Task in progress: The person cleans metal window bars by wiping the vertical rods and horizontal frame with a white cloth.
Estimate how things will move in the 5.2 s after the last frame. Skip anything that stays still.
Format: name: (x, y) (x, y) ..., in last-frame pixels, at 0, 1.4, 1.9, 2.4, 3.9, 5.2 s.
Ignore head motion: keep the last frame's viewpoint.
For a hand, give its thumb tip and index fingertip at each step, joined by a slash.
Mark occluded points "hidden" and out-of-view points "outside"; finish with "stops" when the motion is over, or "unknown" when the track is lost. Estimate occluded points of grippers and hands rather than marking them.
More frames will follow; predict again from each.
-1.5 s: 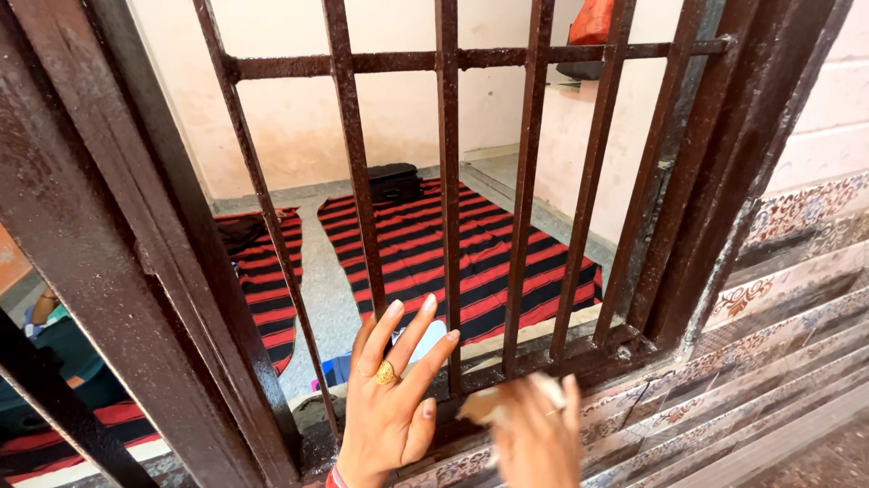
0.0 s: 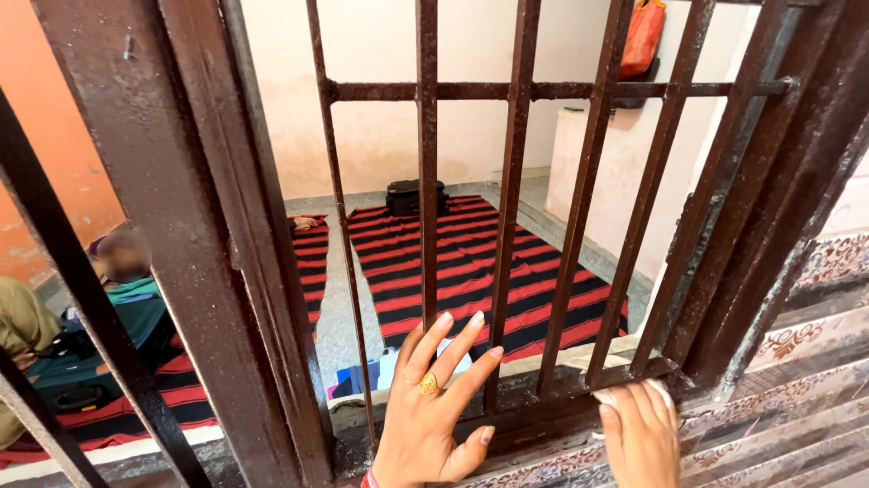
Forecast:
white cloth: hidden (401, 418) (422, 440) (469, 409) (520, 405) (583, 394)
left hand: (494, 426)/(496, 353) (417, 424)/(405, 372) (441, 465)/(444, 436) (468, 410)/(463, 387) (532, 420)/(516, 383) (458, 376)/(438, 368)
right hand: (609, 405)/(611, 389) (539, 401)/(552, 375) (545, 404)/(551, 376) (543, 405)/(549, 378) (548, 409)/(553, 374) (592, 412)/(606, 382)

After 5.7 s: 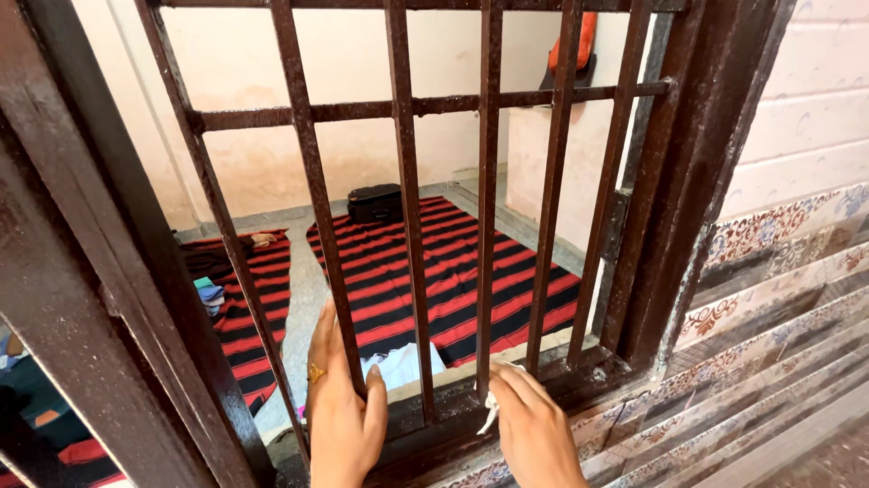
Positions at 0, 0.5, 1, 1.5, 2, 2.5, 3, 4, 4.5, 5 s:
white cloth: (496, 400) (495, 397) (625, 388) (548, 356) (563, 374) (590, 351) (597, 358) (593, 358) (573, 351) (619, 373)
left hand: (371, 370)/(342, 308) (363, 377)/(346, 317) (361, 378)/(348, 320) (367, 375)/(352, 324) (365, 381)/(352, 323) (365, 381)/(354, 329) (363, 379)/(356, 329) (364, 380)/(357, 342) stops
right hand: (503, 404)/(492, 378) (512, 403)/(495, 379) (604, 404)/(625, 386) (555, 396)/(546, 364) (570, 416)/(580, 381) (587, 388)/(588, 347) (588, 379)/(586, 341) (591, 380)/(586, 349) (592, 376)/(582, 343) (629, 391)/(628, 358)

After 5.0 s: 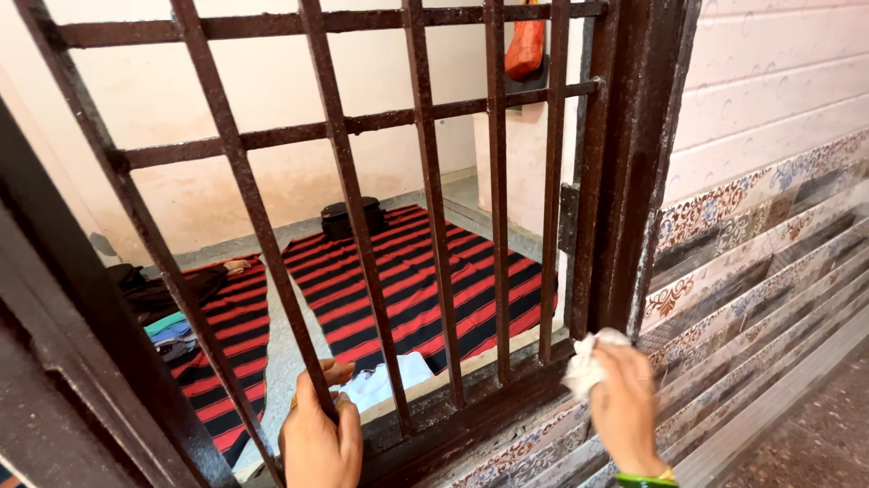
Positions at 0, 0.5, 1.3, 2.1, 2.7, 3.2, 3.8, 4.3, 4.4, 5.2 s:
white cloth: (592, 362) (578, 361) (549, 398) (479, 440) (420, 476) (505, 393) (479, 412) (455, 430) (450, 434) (592, 146)
right hand: (603, 378)/(598, 347) (587, 373)/(592, 344) (546, 424)/(543, 378) (367, 482)/(377, 486) (428, 457)/(418, 447) (519, 385)/(538, 411) outside/(346, 480) (413, 461)/(417, 454) (456, 439)/(457, 430) (587, 149)/(597, 149)

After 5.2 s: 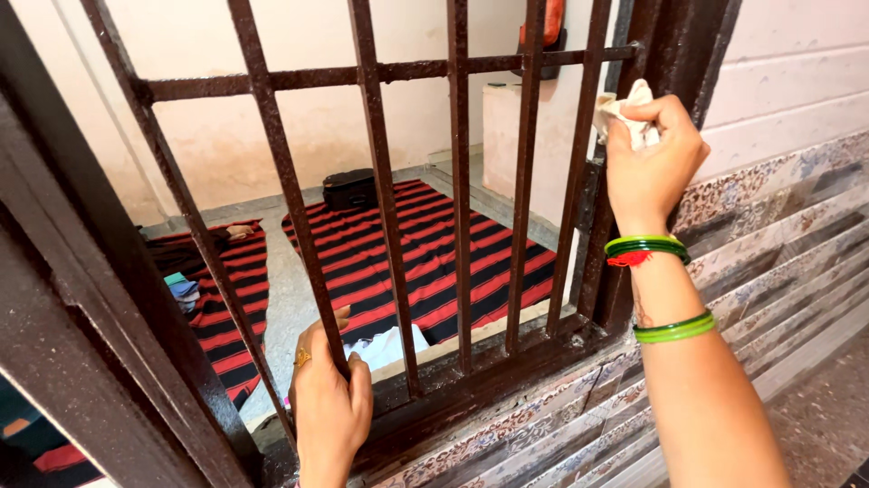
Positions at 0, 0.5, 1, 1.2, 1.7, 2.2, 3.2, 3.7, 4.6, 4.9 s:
white cloth: (626, 115) (610, 209) (593, 296) (596, 312) (573, 132) (559, 223) (545, 147) (510, 225) (509, 312) (446, 164)
right hand: (619, 119)/(631, 119) (600, 211)/(608, 207) (586, 297)/(592, 298) (592, 316)/(600, 314) (591, 102)/(565, 110) (570, 205)/(552, 208) (541, 152)/(558, 114) (515, 214)/(501, 214) (498, 301)/(523, 256) (456, 157)/(438, 153)

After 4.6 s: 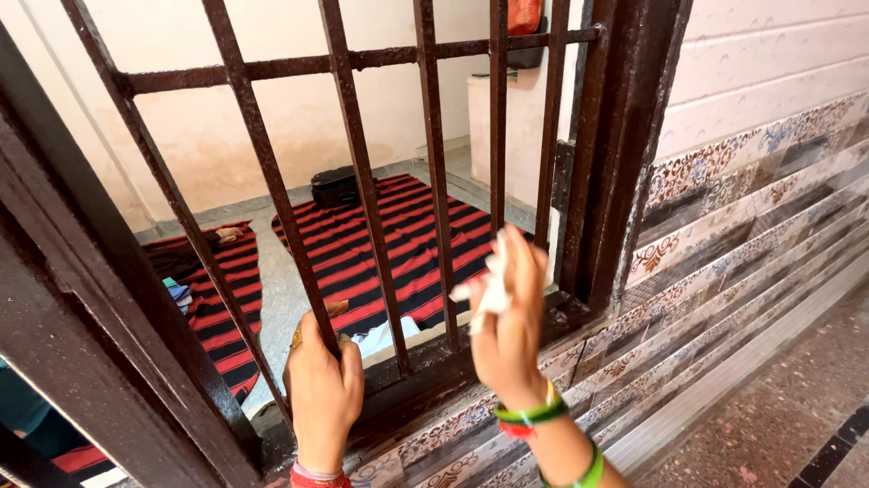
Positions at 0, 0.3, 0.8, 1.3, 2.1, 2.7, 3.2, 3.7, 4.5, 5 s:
white cloth: (489, 289) (423, 151) (435, 251) (495, 339) (573, 200) (609, 335) (643, 347) (597, 167) (623, 203) (608, 278)
right hand: (478, 280)/(500, 236) (432, 142)/(415, 140) (440, 242)/(426, 245) (506, 327)/(504, 289) (574, 194)/(568, 183) (622, 313)/(600, 298) (710, 274)/(681, 263) (595, 211)/(599, 182) (585, 232)/(630, 196) (591, 308)/(615, 272)

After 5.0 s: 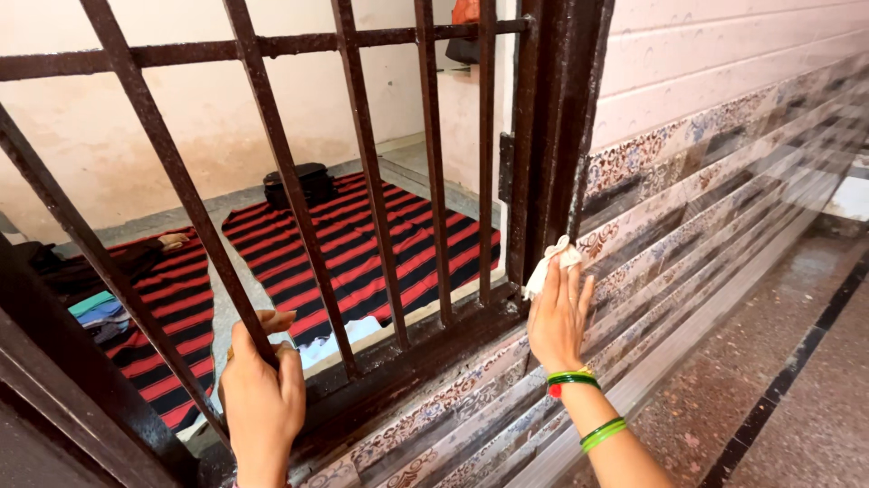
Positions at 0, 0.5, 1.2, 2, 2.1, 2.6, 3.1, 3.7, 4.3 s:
white cloth: (551, 264) (555, 259) (549, 259) (527, 314) (538, 313) (510, 80) (522, 156) (515, 237) (515, 292)
right hand: (538, 295)/(557, 258) (573, 286)/(560, 258) (523, 279)/(525, 266) (543, 313)/(530, 294) (558, 300)/(545, 279) (511, 77)/(518, 55) (509, 151)/(505, 139) (506, 238)/(506, 227) (512, 293)/(511, 281)

